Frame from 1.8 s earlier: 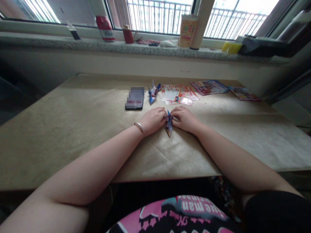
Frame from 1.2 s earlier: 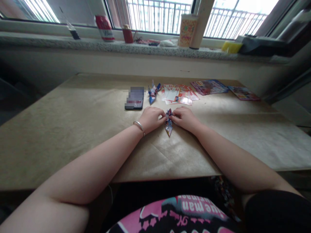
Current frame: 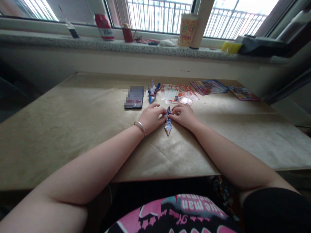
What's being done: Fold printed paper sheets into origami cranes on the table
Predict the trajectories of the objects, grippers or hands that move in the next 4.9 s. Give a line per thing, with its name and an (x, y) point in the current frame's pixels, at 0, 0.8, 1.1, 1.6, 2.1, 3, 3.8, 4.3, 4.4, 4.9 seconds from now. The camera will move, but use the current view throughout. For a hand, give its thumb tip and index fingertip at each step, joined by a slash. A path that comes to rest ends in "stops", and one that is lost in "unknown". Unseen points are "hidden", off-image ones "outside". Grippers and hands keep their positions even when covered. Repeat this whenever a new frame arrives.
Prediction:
left hand: (166, 117)/(166, 115) (166, 118)/(167, 114) (167, 119)/(167, 117) (167, 119)/(167, 115) (168, 120)/(166, 116) (168, 122)/(168, 116) (167, 115)/(167, 115) (163, 119)/(165, 122) (163, 120)/(165, 122) (166, 122)/(167, 116)
right hand: (168, 115)/(171, 116) (169, 117)/(170, 116) (168, 119)/(167, 118) (169, 119)/(170, 120) (168, 121)/(170, 118) (169, 121)/(171, 118) (171, 118)/(171, 119) (174, 118)/(169, 120) (174, 118)/(169, 120) (175, 121)/(167, 121)

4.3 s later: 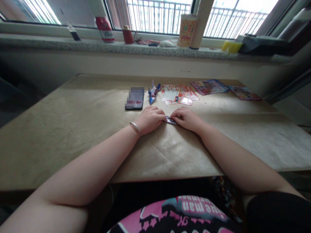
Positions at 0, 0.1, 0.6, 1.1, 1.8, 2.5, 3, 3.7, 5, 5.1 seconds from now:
left hand: (163, 119)/(166, 122) (163, 120)/(166, 122) (167, 122)/(167, 117) (165, 126)/(166, 118) (166, 124)/(167, 112) (166, 123)/(165, 118) (165, 124)/(165, 121) (166, 119)/(164, 121) (167, 120)/(164, 119) (167, 120)/(165, 117)

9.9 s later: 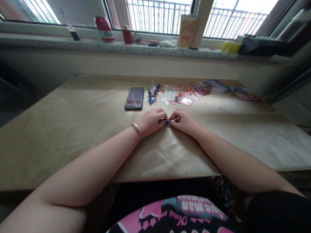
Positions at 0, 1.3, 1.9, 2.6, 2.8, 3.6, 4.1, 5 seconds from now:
partly folded blue printed paper crane: (167, 122) (168, 122) (167, 117) (168, 114) (168, 113) (168, 115) (168, 116) (167, 119)
left hand: (164, 121)/(166, 121) (167, 121)/(165, 122) (165, 118)/(166, 117) (167, 115)/(168, 111) (166, 113)/(167, 112) (167, 115)/(167, 115) (168, 115)/(165, 117) (167, 122)/(166, 121)
right hand: (170, 122)/(171, 122) (170, 121)/(170, 121) (168, 121)/(170, 114) (169, 116)/(169, 116) (169, 115)/(169, 114) (170, 115)/(170, 115) (170, 116)/(170, 118) (168, 122)/(170, 122)

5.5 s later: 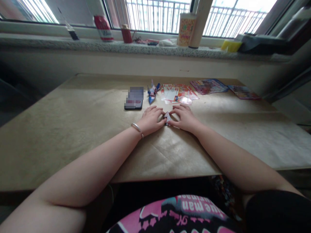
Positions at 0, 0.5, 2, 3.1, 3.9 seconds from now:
left hand: (166, 121)/(165, 115) (166, 118)/(168, 114) (169, 117)/(168, 116) (171, 117)/(167, 119) (170, 120)/(165, 117)
right hand: (167, 122)/(169, 115) (168, 119)/(168, 120) (169, 118)/(170, 119) (171, 114)/(170, 113) (169, 118)/(170, 113)

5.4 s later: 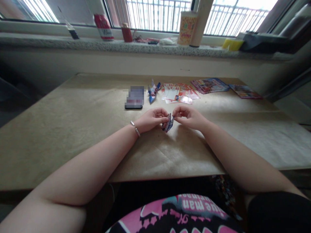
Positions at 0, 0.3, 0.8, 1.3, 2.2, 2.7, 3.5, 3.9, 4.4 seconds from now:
partly folded blue printed paper crane: (169, 123) (169, 124) (168, 122) (168, 120) (166, 118) (164, 117) (165, 116) (167, 114) (169, 114)
left hand: (172, 121)/(167, 118) (173, 121)/(168, 119) (174, 124)/(170, 123) (173, 119)/(168, 121) (172, 116)/(168, 118) (171, 115)/(168, 117) (171, 112)/(168, 115) (173, 114)/(169, 108) (169, 117)/(168, 117)

